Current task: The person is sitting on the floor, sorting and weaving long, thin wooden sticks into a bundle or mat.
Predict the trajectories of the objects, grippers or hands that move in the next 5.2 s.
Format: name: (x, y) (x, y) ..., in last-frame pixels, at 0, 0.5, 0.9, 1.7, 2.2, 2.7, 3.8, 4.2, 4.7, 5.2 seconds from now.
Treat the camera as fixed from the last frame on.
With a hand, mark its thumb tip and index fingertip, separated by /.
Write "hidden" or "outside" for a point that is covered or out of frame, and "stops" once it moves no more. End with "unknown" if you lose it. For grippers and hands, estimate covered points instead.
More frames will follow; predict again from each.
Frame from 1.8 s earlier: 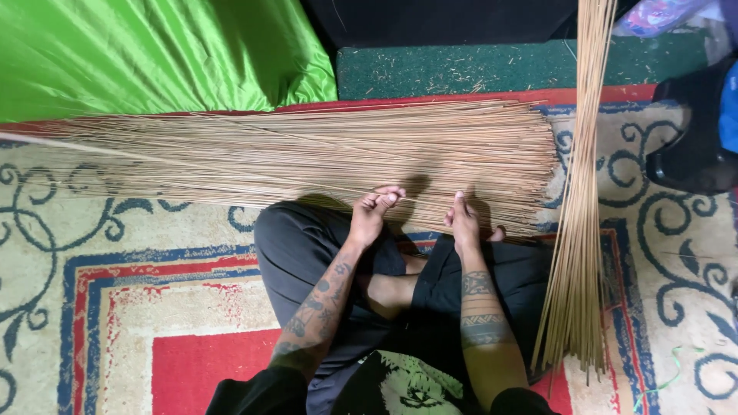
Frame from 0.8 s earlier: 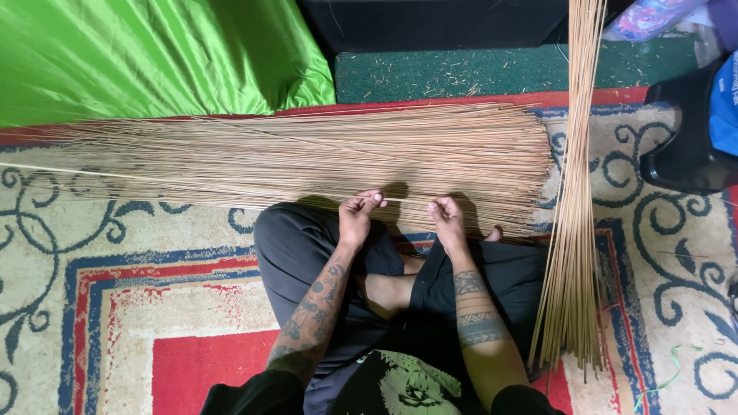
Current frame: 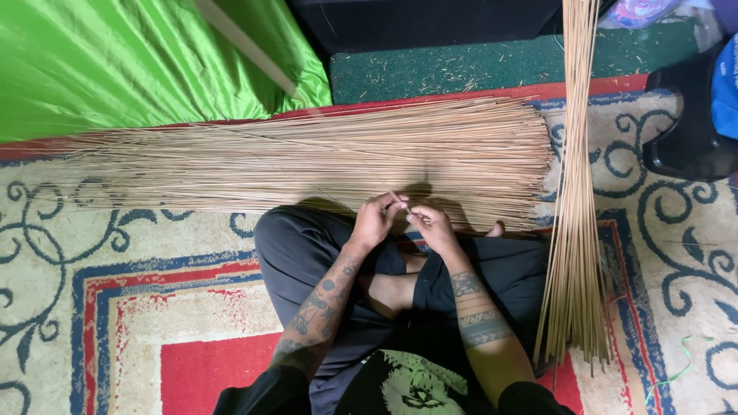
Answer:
long thin wooden stick: (283, 83) (515, 94) (473, 68) (498, 91) (543, 107) (572, 169) (536, 209) (538, 180) (537, 181) (560, 178)
left hand: (404, 204)/(404, 203) (420, 222)/(423, 221) (424, 249)/(419, 255) (423, 294)/(413, 295) (418, 295)/(411, 303) (310, 260)/(377, 223) (339, 190)/(349, 193) (337, 190)/(345, 192) (337, 192)/(343, 192) (358, 198)/(359, 196)
right hand: (408, 217)/(408, 210) (428, 202)/(428, 192) (437, 196)/(431, 190) (462, 182)/(459, 171) (496, 169)/(505, 151) (529, 177)/(529, 168) (455, 199)/(437, 196) (455, 189)/(447, 180) (482, 184)/(481, 175) (477, 186)/(472, 175)

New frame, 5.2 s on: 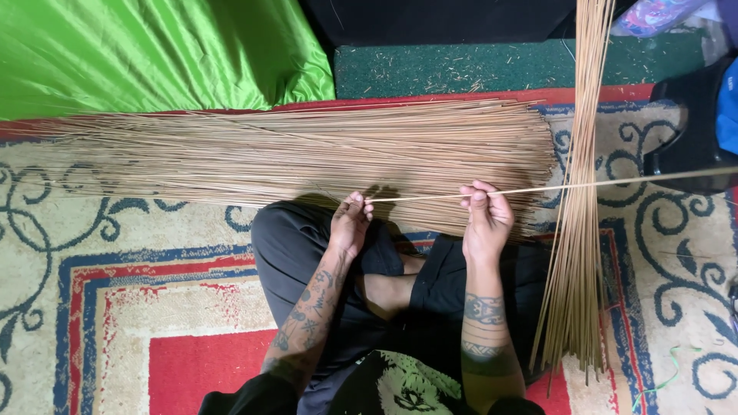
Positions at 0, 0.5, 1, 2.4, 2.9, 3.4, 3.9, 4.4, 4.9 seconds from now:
long thin wooden stick: (565, 187) (576, 116) (585, 121) (609, 141) (602, 118) stops
long thin wooden stick: hidden hidden hidden hidden hidden (309, 172) (309, 166) (499, 181) (511, 221)
left hand: (360, 196)/(361, 195) (400, 226)/(403, 224) (407, 233)/(409, 229) (420, 223)/(420, 206) (381, 201)/(387, 200) (341, 178)/(344, 175) (346, 166)/(345, 164) (374, 188)/(370, 186) (385, 207)/(380, 207)
right hand: (482, 190)/(477, 179) (458, 189)/(455, 174) (522, 184)/(523, 170) (553, 225)/(565, 217) (414, 228)/(411, 222) (414, 227)/(412, 220) (415, 221)/(412, 214) (497, 176)/(479, 176) (503, 211)/(486, 213)

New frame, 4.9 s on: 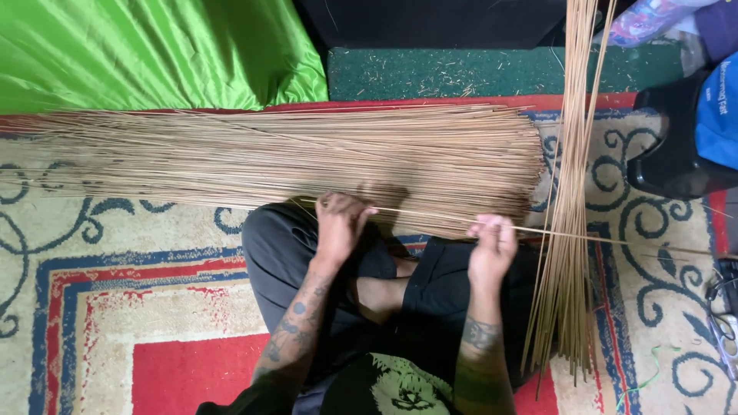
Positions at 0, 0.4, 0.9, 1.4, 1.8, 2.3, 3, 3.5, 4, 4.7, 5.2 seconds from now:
long thin wooden stick: (502, 227) (520, 222) (540, 249) (534, 225) (490, 219) (425, 209) (389, 213) (337, 213) (314, 212) (246, 209) (162, 168)
left hand: (378, 212)/(373, 212) (413, 228)/(411, 233) (392, 209)/(400, 190) (310, 195)/(308, 185) (398, 213)/(405, 202) (355, 194)/(358, 181) (409, 214)/(419, 203) (399, 211)/(406, 200) (407, 215)/(411, 205) (393, 209)/(395, 201) (354, 211)/(353, 195)
right hand: (494, 217)/(477, 219) (437, 222)/(426, 216) (459, 219)/(446, 209) (516, 222)/(513, 202) (467, 218)/(461, 206) (488, 223)/(484, 212) (457, 223)/(455, 221) (465, 217)/(462, 210) (476, 222)/(464, 215) (477, 213)/(461, 208) (406, 222)/(402, 211)

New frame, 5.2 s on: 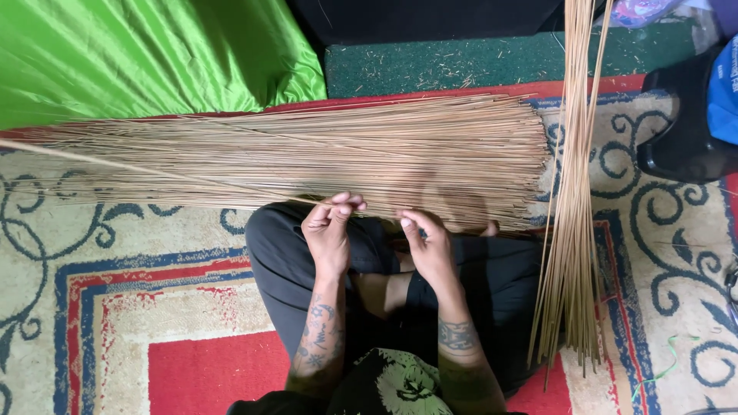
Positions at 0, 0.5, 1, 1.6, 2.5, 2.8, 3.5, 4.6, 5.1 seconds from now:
long thin wooden stick: (156, 174) (462, 389) (529, 267) (611, 118) (464, 212) (397, 207) (421, 218) (600, 272) (587, 239)
left hand: (350, 209)/(349, 193) (433, 232)/(432, 210) (394, 214)/(404, 206) (428, 231)/(429, 239) (343, 199)/(344, 191) (349, 198)/(347, 192) (321, 207)/(323, 201) (379, 318)/(377, 304) (440, 337)/(448, 328)
right hand: (404, 218)/(400, 207) (420, 216)/(412, 210) (401, 219)/(394, 215) (457, 210)/(450, 198) (462, 209)/(456, 198) (473, 209)/(470, 197) (490, 217)/(487, 206) (544, 270)/(541, 250) (564, 270)/(542, 237)

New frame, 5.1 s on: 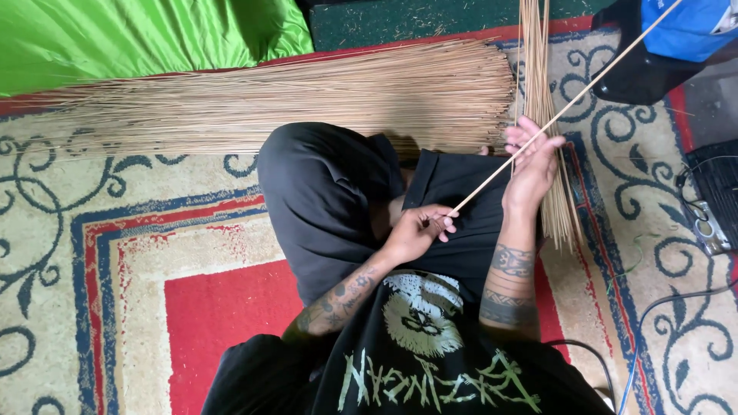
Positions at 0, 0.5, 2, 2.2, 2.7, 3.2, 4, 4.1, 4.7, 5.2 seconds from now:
long thin wooden stick: (571, 104) (512, 97) (542, 21) (554, 28) (571, 20) (507, 94) outside outside (506, 7) (521, 25)
bundle of thin wooden sticks: (537, 81) (545, 106) (473, 62) (473, 62) (473, 62) (473, 62) (478, 62) (480, 64) (487, 75) (490, 74)
left hand: (448, 220)/(455, 213) (447, 206)/(452, 200) (471, 157)/(476, 155) (483, 184)/(482, 180) (401, 164)/(407, 158) (257, 86)/(268, 83) (476, 111)/(482, 80) (488, 95)/(495, 57) (496, 49)/(502, 39) (513, 87)/(520, 87)
right hand: (553, 135)/(533, 116) (529, 145)/(548, 138) (493, 138)/(509, 122) (513, 100)/(508, 88) outside (510, 92)/(510, 84) (498, 123)/(499, 108) (484, 140)/(482, 125) (483, 219)/(478, 208) (484, 127)/(484, 118)

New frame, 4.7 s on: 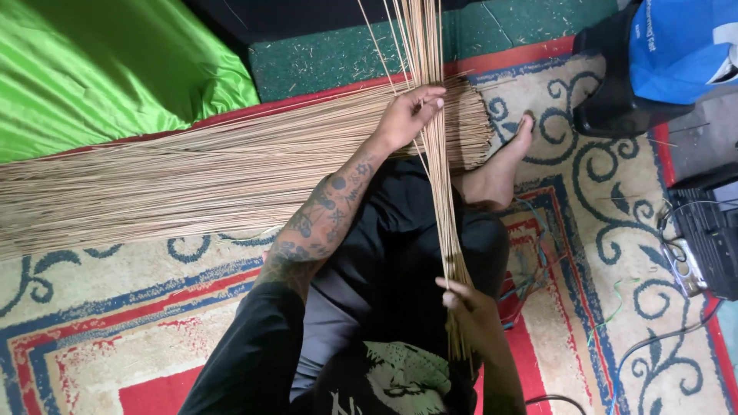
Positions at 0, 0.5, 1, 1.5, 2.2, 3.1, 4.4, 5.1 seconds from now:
long thin wooden stick: (444, 66) (463, 83) (424, 152) hidden hidden hidden hidden hidden
bundle of thin wooden sticks: (434, 133) (433, 144) (432, 141) (429, 141) (463, 152) (463, 140) (430, 163) (430, 163)
long thin wooden stick: hidden hidden hidden hidden hidden hidden (231, 209) (449, 137)
left hand: (439, 106)/(445, 93) (460, 157)/(469, 155) (440, 134)/(441, 107) (437, 147)/(427, 114) (475, 188)/(488, 147) (421, 132)/(407, 107) (246, 208)/(248, 204) (292, 219)/(293, 211)
right hand: (447, 297)/(441, 280) (437, 195)/(436, 183) (419, 272)/(416, 255) (428, 224)/(448, 198) (453, 224)/(474, 196) (440, 235)/(480, 212) (293, 189)/(279, 158) (625, 169)/(620, 153)

